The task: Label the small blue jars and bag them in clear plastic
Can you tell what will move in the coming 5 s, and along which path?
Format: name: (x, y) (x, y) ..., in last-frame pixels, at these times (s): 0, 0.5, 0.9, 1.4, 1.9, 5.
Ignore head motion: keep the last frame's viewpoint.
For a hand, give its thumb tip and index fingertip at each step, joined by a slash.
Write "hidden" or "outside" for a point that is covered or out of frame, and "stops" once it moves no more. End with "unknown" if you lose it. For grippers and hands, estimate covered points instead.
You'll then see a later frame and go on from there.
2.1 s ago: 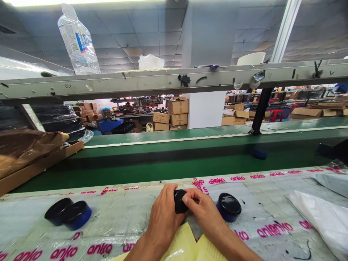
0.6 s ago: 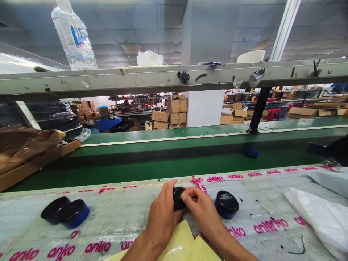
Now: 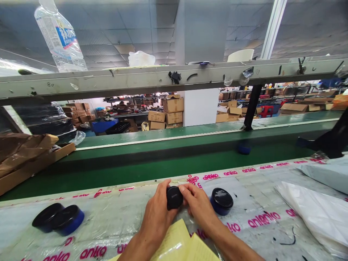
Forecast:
small blue jar with black lid: (174, 197) (173, 196) (172, 195) (162, 200) hidden (77, 231)
small blue jar with black lid: (221, 201) (221, 201) (222, 201) (181, 195) (180, 201) (88, 213)
left hand: (173, 205)/(170, 182) (173, 204)/(168, 180) (176, 205)/(167, 177) (161, 210)/(168, 187) (190, 214)/(178, 193) outside/(163, 228)
right hand: (179, 188)/(176, 191) (182, 184)/(176, 188) (222, 208)/(216, 180) (181, 206)/(178, 184) (192, 202)/(188, 185) (198, 195)/(199, 198)

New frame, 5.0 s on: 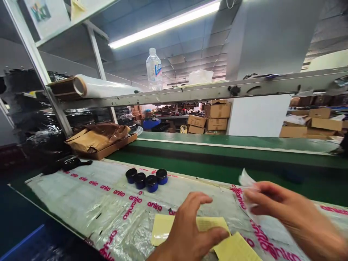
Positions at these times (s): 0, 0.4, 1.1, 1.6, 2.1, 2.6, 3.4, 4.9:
small blue jar with black lid: (162, 176) (162, 176) (162, 176) (162, 176) (162, 176) (168, 175) (169, 174) (182, 176)
clear plastic bag: (247, 190) (179, 190) (161, 161) (162, 165) (172, 166) (172, 175) (171, 174) (183, 171)
left hand: (225, 233)/(212, 202) (177, 193)/(172, 195) (149, 162)/(153, 162) (152, 171)/(154, 171) (161, 174)/(164, 174) (163, 180)/(165, 184) (161, 173)/(163, 177) unknown
right hand: (247, 191)/(247, 197) (173, 185)/(180, 192) (169, 158)/(170, 160) (169, 170)/(168, 172) (178, 172)/(177, 175) (180, 180)/(179, 183) (179, 171)/(178, 178) outside

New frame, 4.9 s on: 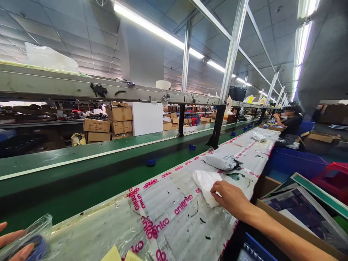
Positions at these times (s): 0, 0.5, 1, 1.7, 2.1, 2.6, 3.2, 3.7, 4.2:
clear plastic bag: (209, 185) (213, 185) (157, 173) outside outside outside outside outside outside
right hand: (213, 192)/(210, 196) (218, 177)/(217, 180) (151, 182)/(158, 183) outside outside outside outside outside outside

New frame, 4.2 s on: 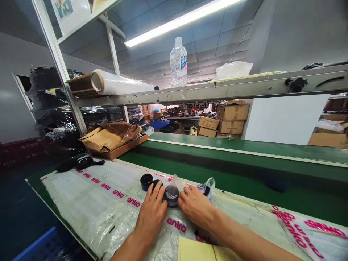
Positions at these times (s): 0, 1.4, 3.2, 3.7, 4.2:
small blue jar with black lid: (172, 196) (190, 201) stops
clear plastic bag: (173, 190) (191, 198) stops
left hand: (165, 202)/(165, 205) (183, 185)/(184, 181) unknown
right hand: (181, 206)/(182, 205) (213, 175)/(209, 177) unknown

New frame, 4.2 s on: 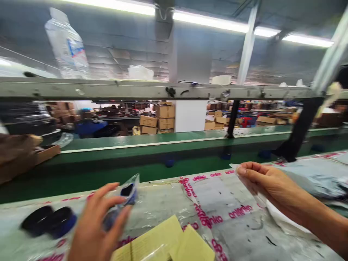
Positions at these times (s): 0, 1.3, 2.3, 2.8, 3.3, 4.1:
small blue jar with black lid: (61, 222) (61, 222) (61, 222) (61, 222) (48, 241) (37, 240)
clear plastic bag: (251, 187) outside (4, 225) (13, 228) (9, 239) outside
left hand: (132, 212)/(129, 206) (11, 246)/(22, 244) (23, 239)/(31, 241) (18, 246)/(29, 245) outside/(33, 260) (20, 250)/(26, 255)
right hand: (237, 169)/(241, 178) (68, 197)/(67, 199) (67, 213)/(60, 218) (74, 215)/(71, 222) (71, 221)/(70, 227) (67, 224)/(71, 230)

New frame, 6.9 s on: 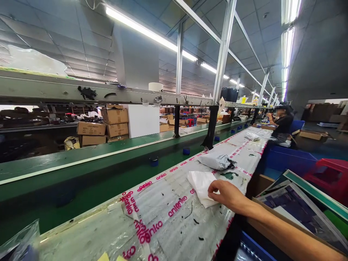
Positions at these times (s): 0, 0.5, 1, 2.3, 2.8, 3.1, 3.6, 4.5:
clear plastic bag: (203, 186) (207, 186) (133, 213) hidden hidden hidden hidden hidden
right hand: (210, 194)/(209, 195) (204, 177)/(207, 181) (129, 214)/(138, 211) unknown

